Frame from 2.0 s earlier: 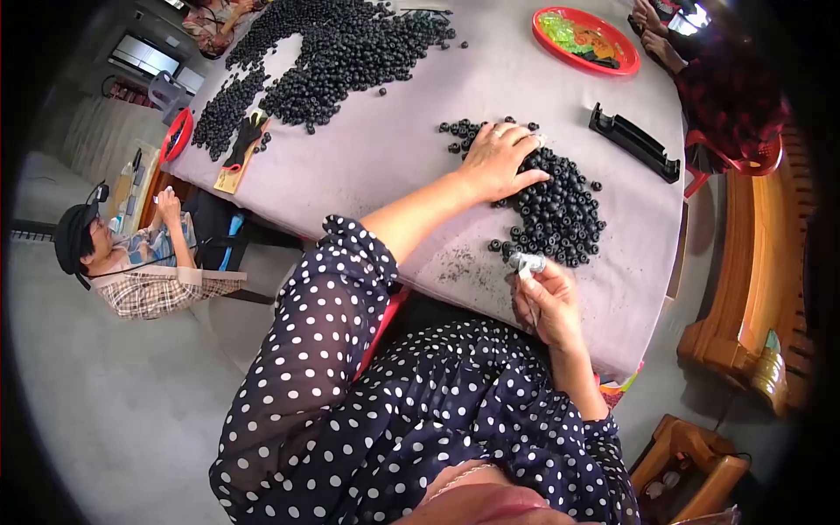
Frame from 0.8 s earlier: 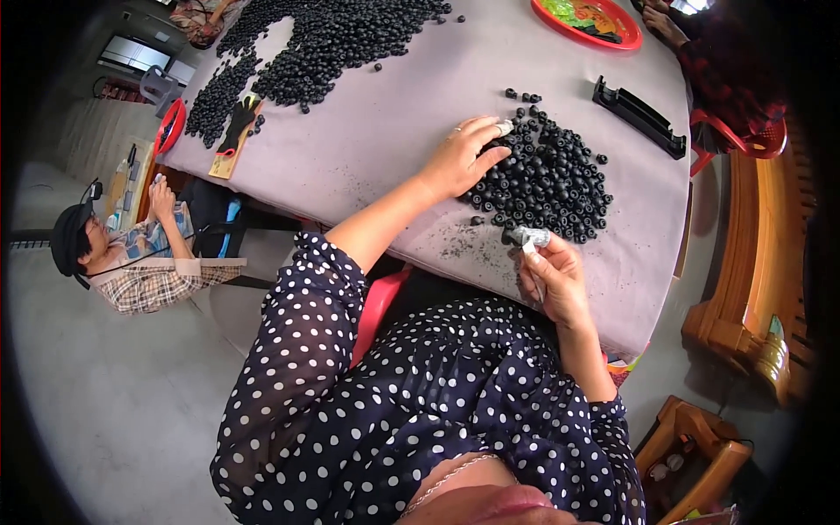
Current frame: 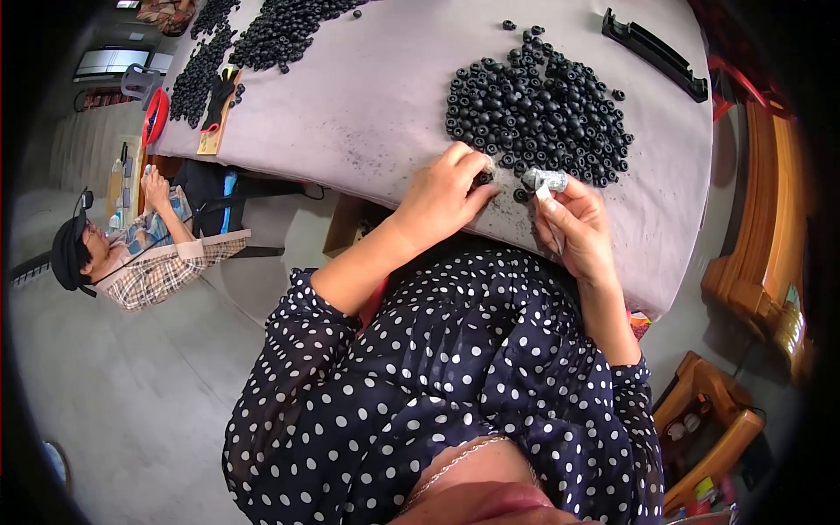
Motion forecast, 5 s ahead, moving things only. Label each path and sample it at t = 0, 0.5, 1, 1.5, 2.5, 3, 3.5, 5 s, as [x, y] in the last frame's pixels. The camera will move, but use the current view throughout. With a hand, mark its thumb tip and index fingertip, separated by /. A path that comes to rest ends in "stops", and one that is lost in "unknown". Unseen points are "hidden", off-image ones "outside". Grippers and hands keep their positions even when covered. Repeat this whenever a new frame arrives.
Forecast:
small metal trimming blade: [546, 201] [540, 204] [524, 219] [522, 220] [517, 219] [534, 203] [569, 188] [523, 216]
black plastic bead: [483, 179] [482, 180] [505, 189] [510, 195] [504, 194] [501, 194] hidden hidden
left hand: [490, 185]/[485, 170] [491, 190]/[488, 181] [495, 176]/[503, 178] [497, 178]/[501, 181] [492, 181]/[500, 186] [491, 178]/[503, 186] [480, 161]/[496, 160] [496, 170]/[506, 172]
right hand: [544, 198]/[535, 186] [535, 206]/[529, 189] [518, 232]/[522, 192] [515, 232]/[517, 192] [519, 223]/[513, 203] [535, 203]/[527, 186] [564, 190]/[559, 170] [519, 226]/[523, 188]

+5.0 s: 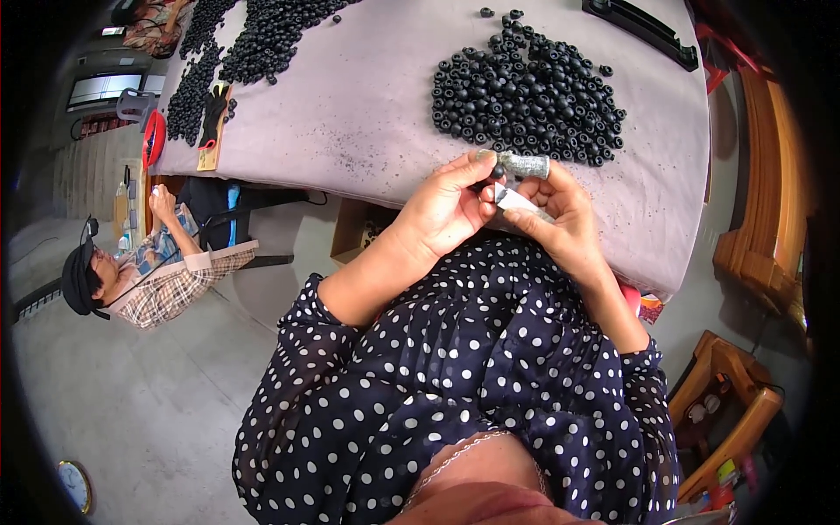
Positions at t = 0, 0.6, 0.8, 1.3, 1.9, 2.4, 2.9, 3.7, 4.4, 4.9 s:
small metal trimming blade: [516, 202] [518, 199] [514, 202] [517, 202] [521, 196] [535, 184] [535, 184] [533, 183] [516, 201] [513, 206]
black plastic bead: [497, 172] [496, 181] [495, 183] [497, 182] [499, 186] [480, 176] hidden hidden hidden hidden
black plastic bead: hidden hidden hidden hidden hidden hidden hidden [461, 143] [491, 173] [498, 180]
left hand: [484, 158]/[495, 160] [488, 162]/[504, 167] [487, 162]/[496, 168] [487, 165]/[503, 169] [488, 168]/[511, 173] [468, 162]/[479, 166] [482, 142]/[479, 128] [471, 151]/[461, 141] [482, 160]/[491, 161] [487, 164]/[498, 171]
right hand: [512, 212]/[513, 174] [512, 209]/[513, 175] [509, 213]/[508, 178] [514, 213]/[508, 176] [519, 199]/[510, 183] [535, 185]/[527, 171] [534, 186]/[526, 174] [533, 186]/[523, 174] [516, 211]/[514, 171] [508, 218]/[509, 176]

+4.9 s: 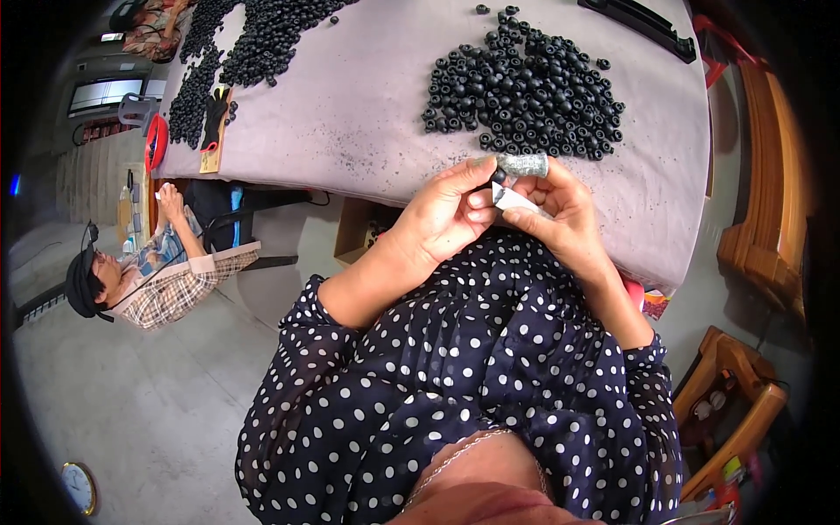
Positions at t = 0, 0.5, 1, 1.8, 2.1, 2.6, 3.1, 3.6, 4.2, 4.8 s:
small metal trimming blade: [513, 201] [515, 199] [515, 198] [515, 198] [517, 198] [522, 189] [538, 176] [536, 175] [533, 176] [531, 180]
left hand: [486, 159]/[498, 167] [487, 164]/[497, 169] [484, 165]/[491, 169] [486, 162]/[494, 171] [486, 164]/[493, 171] [483, 165]/[494, 167] [469, 134]/[471, 133] [484, 150]/[482, 131] [476, 129]/[476, 125] [496, 157]/[503, 168]
right hand: [508, 213]/[509, 171] [516, 211]/[510, 171] [517, 208]/[509, 173] [515, 209]/[509, 170] [517, 207]/[509, 171] [522, 192]/[510, 169] [540, 178]/[527, 162] [538, 178]/[527, 162] [533, 180]/[522, 160] [528, 187]/[521, 152]

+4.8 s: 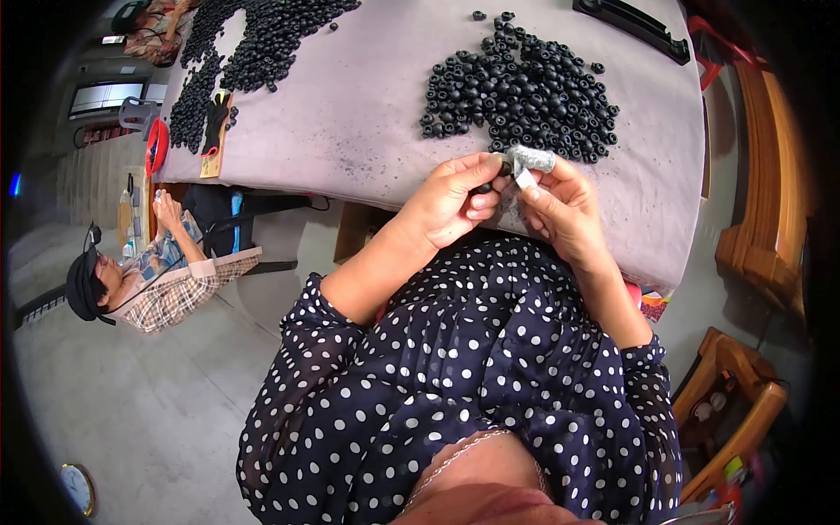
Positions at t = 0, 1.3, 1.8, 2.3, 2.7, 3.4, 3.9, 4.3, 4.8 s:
small metal trimming blade: [528, 184] [512, 200] [513, 199] [521, 194] [513, 199] [510, 205] [504, 214] [500, 214] [519, 189]
black plastic bead: [505, 168] [496, 176] [496, 181] [501, 180] [499, 173] [494, 185] [487, 194] [475, 202] [352, 220]
left hand: [493, 161]/[501, 172] [482, 166]/[490, 172] [483, 170]/[489, 176] [488, 171]/[494, 175] [484, 166]/[489, 174] [479, 176]/[486, 180] [473, 183]/[480, 187] [453, 197]/[457, 199] [340, 210]/[354, 204]
right hand: [525, 191]/[518, 156] [510, 208]/[508, 170] [513, 207]/[510, 173] [519, 200]/[513, 177] [515, 208]/[512, 172] [511, 214]/[506, 179] [502, 224]/[499, 186] [500, 225]/[495, 194] [518, 196]/[510, 174]

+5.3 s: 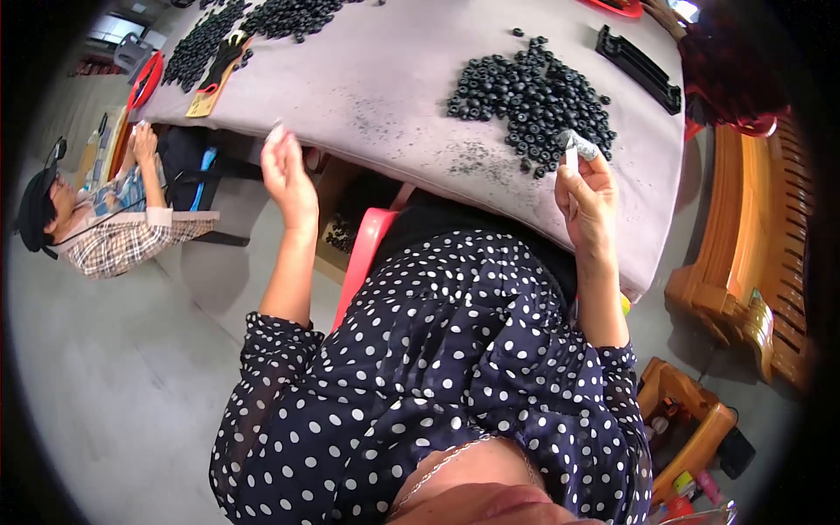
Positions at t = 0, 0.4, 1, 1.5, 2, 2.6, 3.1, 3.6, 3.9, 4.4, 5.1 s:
small metal trimming blade: [572, 163] [607, 164] [608, 162] [600, 163] [603, 175] [609, 180] [603, 179] [597, 179] [568, 182] [525, 201] [516, 214]
black plastic bead: hidden hidden hidden hidden hidden hidden hidden hidden [529, 161] [506, 181] [504, 190]
left hand: [297, 142]/[289, 131] [513, 97]/[496, 59] [551, 158]/[566, 122] [531, 190]/[550, 142] [520, 175]/[539, 151] [531, 169]/[548, 145] [541, 175]/[546, 158] [536, 175]/[542, 171] [522, 156]/[533, 151] [496, 176]/[508, 166] [494, 179]/[508, 167]
right hand: [563, 169]/[568, 143] [599, 162]/[599, 151] [597, 162]/[601, 152] [590, 162]/[593, 151] [595, 172]/[595, 170] [601, 176]/[600, 177] [595, 176]/[593, 177] [588, 176]/[589, 179] [562, 181]/[564, 159] [530, 204]/[527, 186] [516, 223]/[514, 189]

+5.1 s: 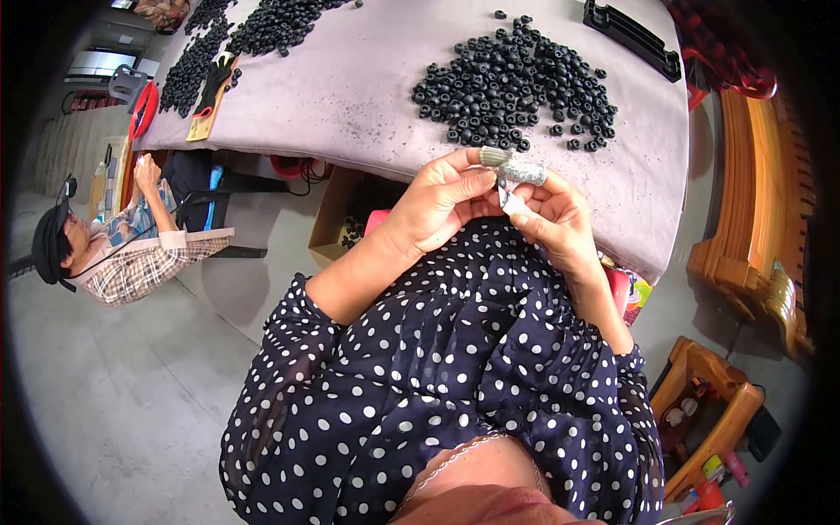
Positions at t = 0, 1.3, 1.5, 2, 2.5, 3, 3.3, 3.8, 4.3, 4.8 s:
small metal trimming blade: [514, 205] [514, 209] [514, 210] [518, 209] [572, 189] [538, 160] [523, 168] [570, 169] [557, 176] [554, 180]
black plastic bead: [500, 181] [498, 188] [498, 191] [499, 195] hidden hidden hidden [432, 139] [340, 185] hidden
left hand: [488, 171]/[502, 156] [488, 179]/[504, 167] [488, 181]/[504, 169] [490, 187]/[507, 174] [506, 171]/[523, 151] [518, 168]/[526, 151] [507, 163]/[525, 148] [419, 132]/[438, 124] [335, 182]/[338, 177] [465, 150]/[467, 139]
right hand: [515, 214]/[511, 178] [515, 219]/[505, 179] [515, 219]/[504, 181] [516, 216]/[504, 182] [554, 198]/[558, 167] [531, 169]/[512, 128] [541, 170]/[517, 137] [568, 174]/[544, 182] [564, 175]/[541, 198] [553, 179]/[543, 197]

